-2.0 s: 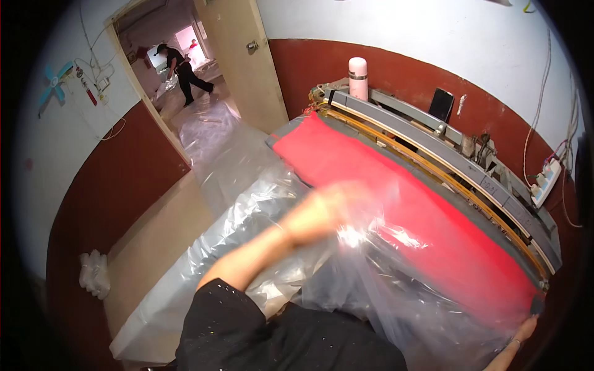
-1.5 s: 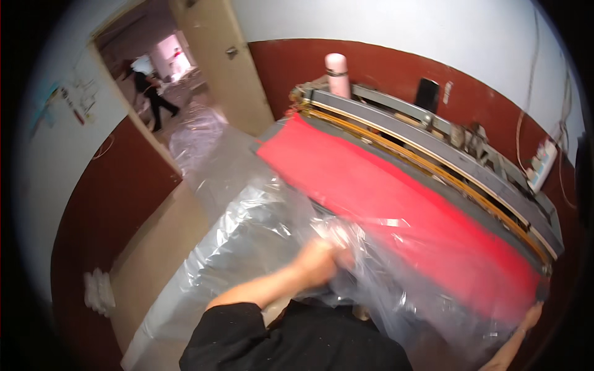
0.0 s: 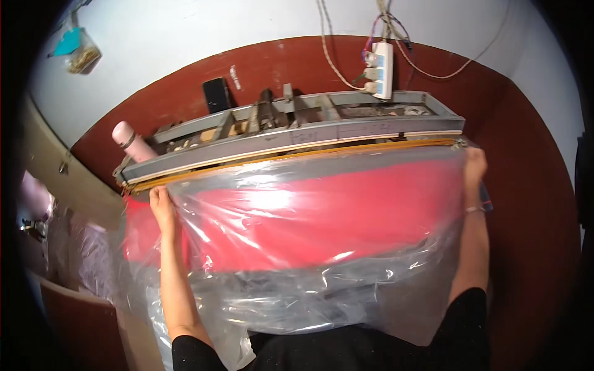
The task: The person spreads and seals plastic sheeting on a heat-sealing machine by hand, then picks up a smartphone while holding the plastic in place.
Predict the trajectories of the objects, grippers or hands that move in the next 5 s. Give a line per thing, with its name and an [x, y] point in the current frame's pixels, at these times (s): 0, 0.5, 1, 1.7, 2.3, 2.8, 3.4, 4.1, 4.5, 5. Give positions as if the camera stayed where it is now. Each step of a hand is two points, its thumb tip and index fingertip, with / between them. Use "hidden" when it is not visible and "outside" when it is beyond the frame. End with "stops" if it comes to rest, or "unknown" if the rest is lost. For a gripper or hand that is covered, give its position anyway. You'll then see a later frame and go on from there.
clear plastic sheet: [316, 246] [314, 236] [300, 247] [321, 268] [322, 264] [318, 240] [306, 239] [349, 271] [338, 290] [314, 257]
left hand: [161, 186]/[166, 188] [168, 183]/[168, 187] [168, 187]/[165, 186] [227, 260]/[210, 233] [204, 219]/[198, 213] [176, 184]/[179, 188] [160, 187]/[161, 187] [281, 216]/[281, 218] [280, 235]/[273, 233] [197, 216]/[176, 200]
right hand: [471, 149]/[470, 150] [445, 141]/[447, 144] [419, 124]/[422, 120] [449, 194]/[454, 197] [476, 192]/[478, 196] [437, 145]/[437, 149] [438, 142]/[439, 143] [388, 182]/[389, 164] [295, 235]/[290, 232] [428, 157]/[423, 159]

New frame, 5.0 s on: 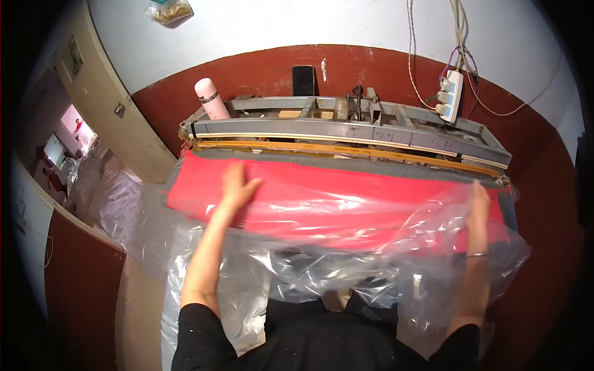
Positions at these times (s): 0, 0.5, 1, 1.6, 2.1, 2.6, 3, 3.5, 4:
clear plastic sheet: [362, 246] [398, 270] [435, 264] [400, 278] [379, 262] [351, 250] [352, 249] [356, 250] [362, 249]
left hand: [259, 182]/[242, 162] [380, 222]/[385, 213] [470, 297]/[472, 302] [356, 309]/[363, 295] [253, 233]/[259, 229] [254, 224]/[255, 189] [268, 181]/[264, 172] [270, 182]/[268, 180] [239, 165]/[240, 167]
right hand: [478, 181]/[473, 183] [508, 210]/[508, 218] [510, 211]/[510, 217] [508, 209]/[509, 213] [511, 213]/[512, 217] [513, 215]/[514, 220] [513, 213]/[514, 218] [523, 217]/[518, 222] [528, 199]/[524, 199]

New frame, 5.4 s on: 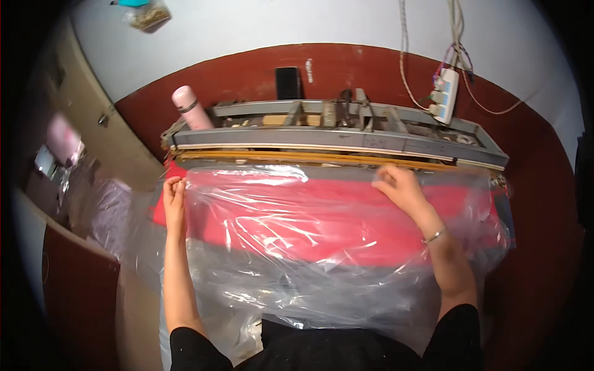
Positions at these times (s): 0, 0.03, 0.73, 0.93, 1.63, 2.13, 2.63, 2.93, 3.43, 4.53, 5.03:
clear plastic sheet: [329, 250] [325, 252] [368, 260] [365, 259] [353, 260] [359, 257] [363, 273] [361, 275] [356, 250] [362, 255] [351, 291]
left hand: [182, 188]/[179, 184] [179, 192]/[177, 188] [274, 283]/[279, 273] [204, 252]/[213, 249] [252, 246]/[250, 224] [246, 167]/[246, 170] [278, 193]/[274, 193] [281, 188]/[275, 188] [231, 161]/[232, 164] [249, 200]/[246, 196] [301, 237]/[296, 217]
right hand: [385, 179]/[389, 174] [383, 187]/[386, 184] [477, 214]/[481, 219] [480, 216]/[484, 220] [488, 221]/[491, 227] [489, 221]/[491, 227] [500, 260]/[503, 265] [505, 248]/[506, 254] [479, 176]/[479, 181] [494, 229]/[497, 236] [301, 205]/[304, 192]

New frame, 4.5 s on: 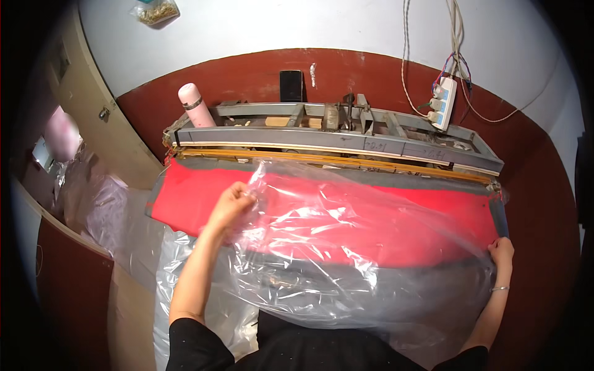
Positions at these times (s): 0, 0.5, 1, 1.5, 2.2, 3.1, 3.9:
clear plastic sheet: [362, 255] [352, 288] [411, 258] [405, 277] [414, 272] [356, 270] [356, 263]
left hand: [253, 198]/[250, 194] [305, 234]/[301, 214] [242, 274]/[227, 264] [199, 240]/[202, 236] [376, 309]/[370, 280] [174, 236]/[175, 230] [212, 218]/[217, 198]
right hand: [490, 235]/[493, 241] [307, 202]/[309, 190] [497, 195]/[492, 195] [492, 214]/[485, 214] [485, 216]/[476, 220] [489, 211]/[490, 217] [494, 210]/[485, 211]

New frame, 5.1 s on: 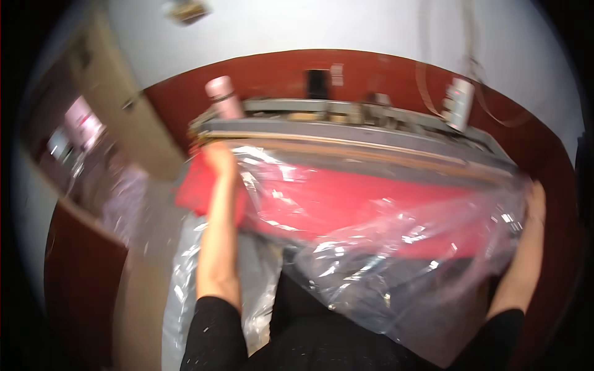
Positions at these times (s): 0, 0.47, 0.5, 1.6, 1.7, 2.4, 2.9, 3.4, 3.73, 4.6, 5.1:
clear plastic sheet: [381, 246] [394, 239] [396, 240] [376, 232] [381, 245] [444, 324] [414, 313] stops
clear plastic sheet: hidden hidden hidden hidden hidden [224, 276] [235, 273] [238, 272] [238, 282] [238, 255] [325, 269]
left hand: [229, 141]/[230, 146] [244, 149]/[244, 151] [244, 148]/[244, 150] [226, 159]/[223, 158] [212, 177]/[209, 174] [214, 239]/[209, 233] [215, 236]/[216, 235] [214, 223]/[215, 220] [174, 275]/[175, 275] [232, 217]/[226, 219] [323, 261]/[323, 249]
right hand: [539, 193]/[544, 187] [520, 194]/[520, 196] [519, 192]/[519, 194] [509, 268]/[512, 266] [493, 287]/[498, 282] [496, 283]/[503, 277] [544, 262]/[551, 254] [459, 193]/[459, 181] [434, 195]/[432, 186] [304, 286]/[305, 279] unknown

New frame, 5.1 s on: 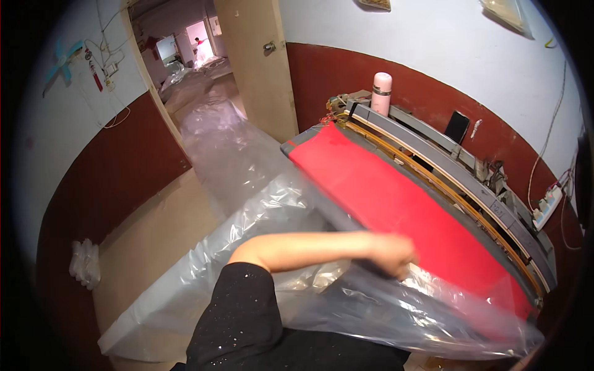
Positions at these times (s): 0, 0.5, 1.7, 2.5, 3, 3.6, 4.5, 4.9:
clear plastic sheet: [357, 283] [326, 253] [409, 287] [396, 282] [353, 222] [331, 213] stops
left hand: [403, 274]/[407, 264] [286, 138]/[286, 137] [325, 152]/[320, 140] [312, 142]/[309, 131] [277, 202]/[269, 182] [186, 275]/[175, 274] [176, 290]/[176, 289] [147, 242]/[147, 239]

